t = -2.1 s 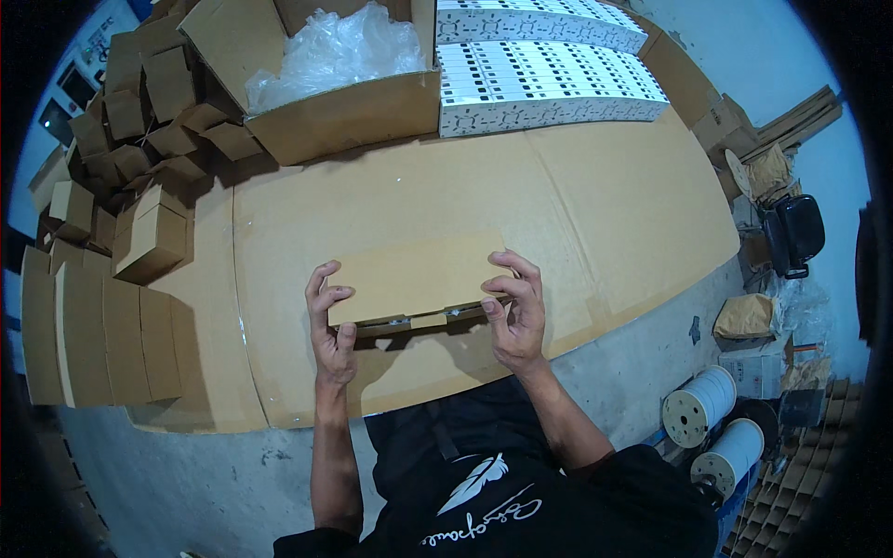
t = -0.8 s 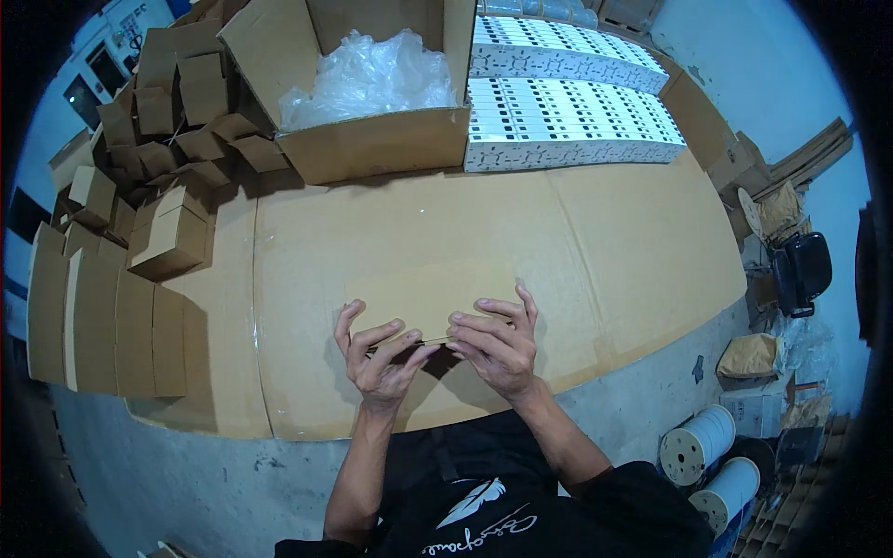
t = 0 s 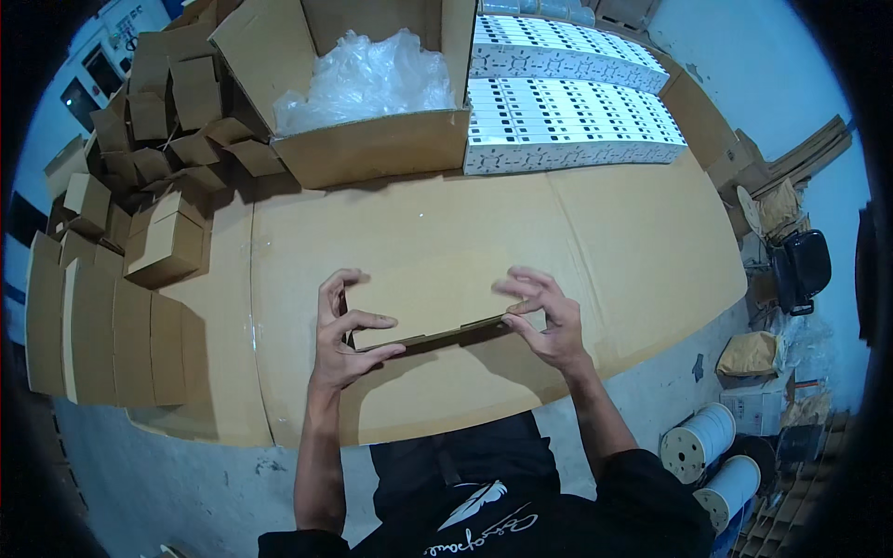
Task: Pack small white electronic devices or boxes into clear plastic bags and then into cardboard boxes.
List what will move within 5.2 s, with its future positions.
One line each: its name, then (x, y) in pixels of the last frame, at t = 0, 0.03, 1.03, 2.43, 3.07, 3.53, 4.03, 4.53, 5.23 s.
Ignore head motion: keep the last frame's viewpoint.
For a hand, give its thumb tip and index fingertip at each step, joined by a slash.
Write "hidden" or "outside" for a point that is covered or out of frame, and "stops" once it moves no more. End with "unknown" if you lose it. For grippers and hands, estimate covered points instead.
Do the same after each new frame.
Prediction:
closed brown cardboard box: (433, 297) (432, 297) (194, 260) (143, 200) stops
open brown cardboard box: hidden hidden (164, 78) (164, 78) (164, 78) (164, 78) (164, 78) (180, 46) hidden
left hand: (404, 351)/(389, 329) (404, 351)/(387, 325) (226, 295)/(183, 310) (190, 184)/(159, 176) (186, 175)/(158, 175) (181, 176)/(155, 175) (146, 83)/(128, 64) (166, 52)/(175, 46) unknown
right hand: (502, 324)/(516, 311) (501, 322)/(518, 304) (558, 282)/(556, 249) (563, 276)/(560, 253) (566, 279)/(562, 258) (565, 278)/(562, 259) (555, 281)/(556, 267) (553, 282)/(555, 272) (544, 281)/(545, 271)

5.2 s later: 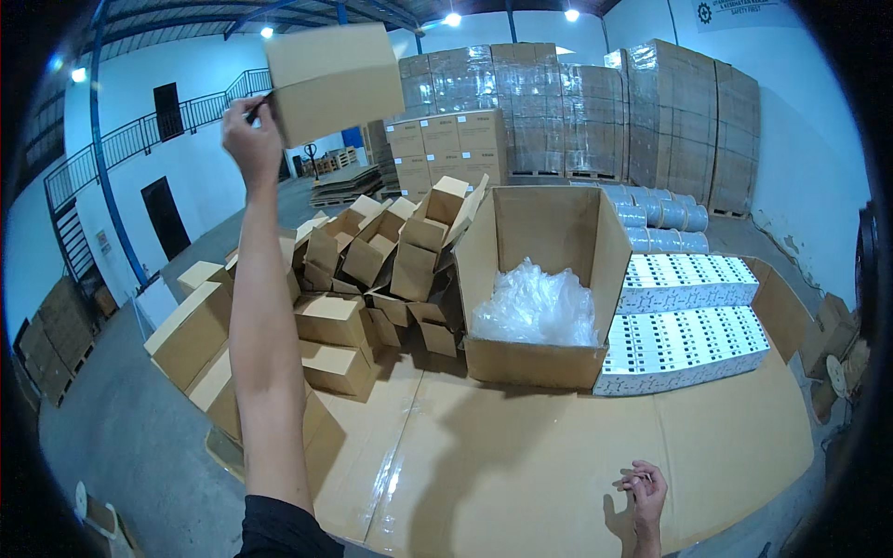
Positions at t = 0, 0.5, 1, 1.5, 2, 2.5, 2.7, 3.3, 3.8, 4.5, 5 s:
open brown cardboard box: (332, 84) (435, 343) (471, 462) (461, 443) (452, 416) (452, 397) (447, 397) (474, 400) stops
left hand: (263, 105)/(258, 102) (342, 342)/(340, 337) (451, 389)/(454, 382) (443, 506)/(422, 431) (407, 443)/(402, 450) (405, 412)/(403, 432) (398, 416)/(409, 429) (523, 497)/(522, 475) (536, 455)/(538, 446) (530, 449)/(531, 440) (541, 447)/(537, 438)
right hand: (634, 477)/(636, 471) (553, 477)/(582, 418) (501, 520)/(495, 500) (472, 512)/(470, 499) (476, 481)/(472, 473) (478, 455)/(475, 446) (474, 455)/(473, 446) (507, 467)/(514, 440) (662, 407)/(667, 396) (752, 363)/(761, 341) (760, 374)/(764, 356)

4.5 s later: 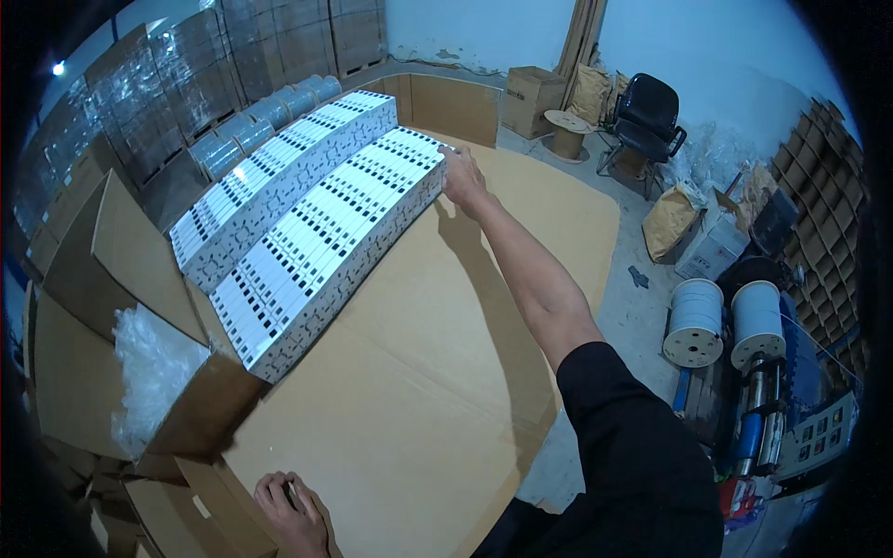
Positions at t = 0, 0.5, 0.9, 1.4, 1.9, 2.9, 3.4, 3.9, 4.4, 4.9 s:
small white product box: hidden (450, 178) (457, 204) (296, 428) (258, 440) (257, 448) stops
clear plastic bag: hidden hidden hidden hidden hidden hidden hidden (132, 260) (91, 323) (350, 510)
left hand: (295, 488)/(286, 480) (296, 484)/(285, 477) (301, 465)/(293, 459) (273, 461)/(268, 448) (264, 455)/(237, 442) (183, 403)/(172, 393) (159, 304)/(156, 292) (106, 254)/(102, 256) (57, 325)/(55, 324) (321, 487)/(310, 480)
right hand: (445, 179)/(440, 151) (466, 179)/(458, 160) (466, 207)/(461, 194) (316, 416)/(301, 401) (293, 428)/(287, 411) (331, 412)/(307, 385) (323, 417)/(306, 393) (321, 416)/(305, 393) (320, 408)/(312, 385) (335, 495)/(333, 484)

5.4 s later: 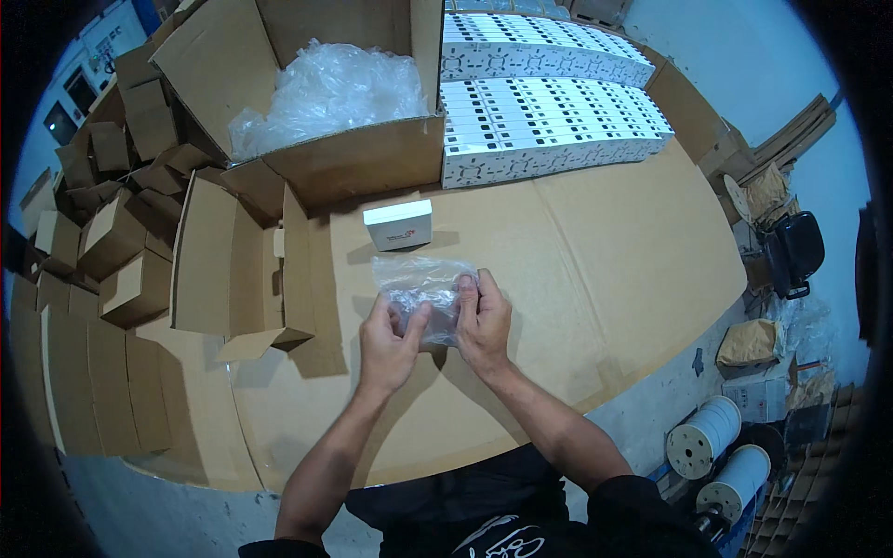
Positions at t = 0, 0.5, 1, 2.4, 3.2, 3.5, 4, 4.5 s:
clear plastic bag: (424, 297) (436, 301) (431, 304) (405, 290) (418, 292) (412, 289) (400, 294) (408, 278)
left hand: (416, 301)/(412, 301) (405, 291)/(396, 306) (412, 289)/(396, 300) (334, 286)/(349, 297) (427, 330)/(417, 308) (422, 318)/(410, 300) (422, 319)/(409, 292) (422, 310)/(399, 278)
right hand: (467, 275)/(464, 294) (499, 260)/(498, 251) (465, 288)/(471, 285) (434, 296)/(443, 247) (448, 290)/(463, 216) (442, 276)/(434, 242) (421, 302)/(417, 277) (464, 211)/(460, 174)

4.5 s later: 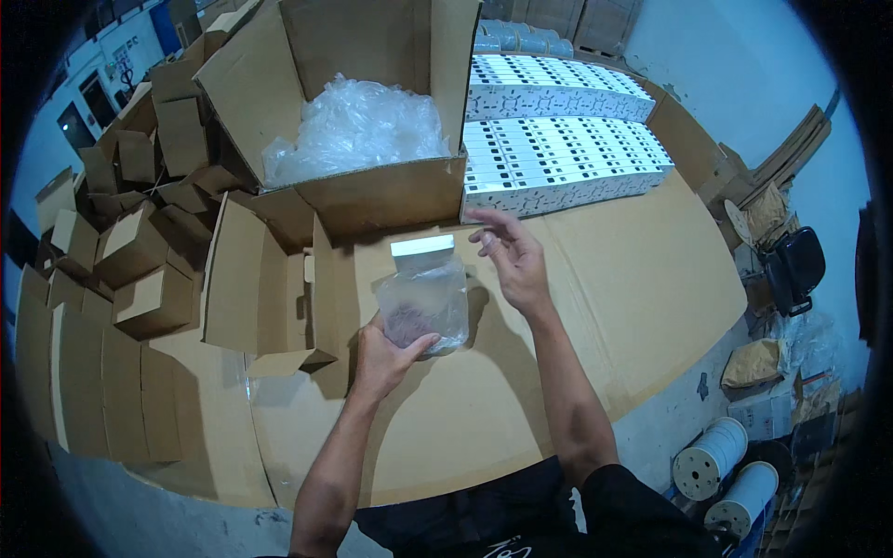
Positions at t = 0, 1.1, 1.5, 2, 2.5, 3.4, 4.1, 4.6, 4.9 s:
small white product box: (423, 255) (449, 231) (444, 244) (444, 270) (427, 293) (409, 306) (406, 296) (411, 306) (410, 306)
clear plastic bag: (423, 308) (426, 312) (424, 311) (428, 313) (427, 319) (407, 305) (399, 295) (404, 306) (404, 305)
left hand: (436, 338)/(414, 308) (433, 343)/(411, 306) (432, 341)/(410, 305) (435, 340)/(410, 309) (415, 313)/(412, 305) (370, 297)/(375, 279) (389, 299)/(371, 271) (395, 304)/(392, 297) (385, 297)/(374, 302)
right hand: (476, 246)/(473, 211) (475, 252)/(491, 235) (472, 257)/(485, 239) (468, 268)/(479, 246) (449, 275)/(454, 260) (445, 262)/(421, 256) (424, 301)/(424, 248) (432, 296)/(426, 288) (426, 290)/(437, 289)

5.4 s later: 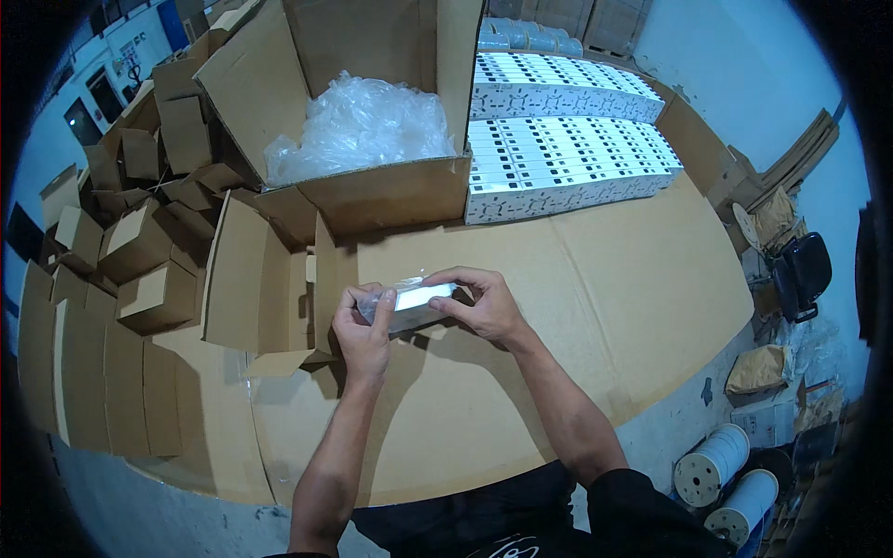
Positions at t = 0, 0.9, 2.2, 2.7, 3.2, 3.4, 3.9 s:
small white product box: (417, 306) (420, 305) (292, 209) (299, 225) stops
clear plastic bag: (412, 304) (415, 305) (287, 208) (294, 226) stops
left hand: (391, 295)/(379, 297) (411, 309)/(406, 288) (442, 384)/(409, 341) (443, 384)/(410, 340) (440, 385)/(408, 341) (441, 380)/(406, 334) (427, 342)/(398, 300)
right hand: (434, 304)/(425, 287) (446, 303)/(438, 282) (324, 199)/(312, 183) (327, 213)/(316, 207) (316, 226)/(326, 215) (317, 232)/(323, 209) (466, 252)/(461, 240)

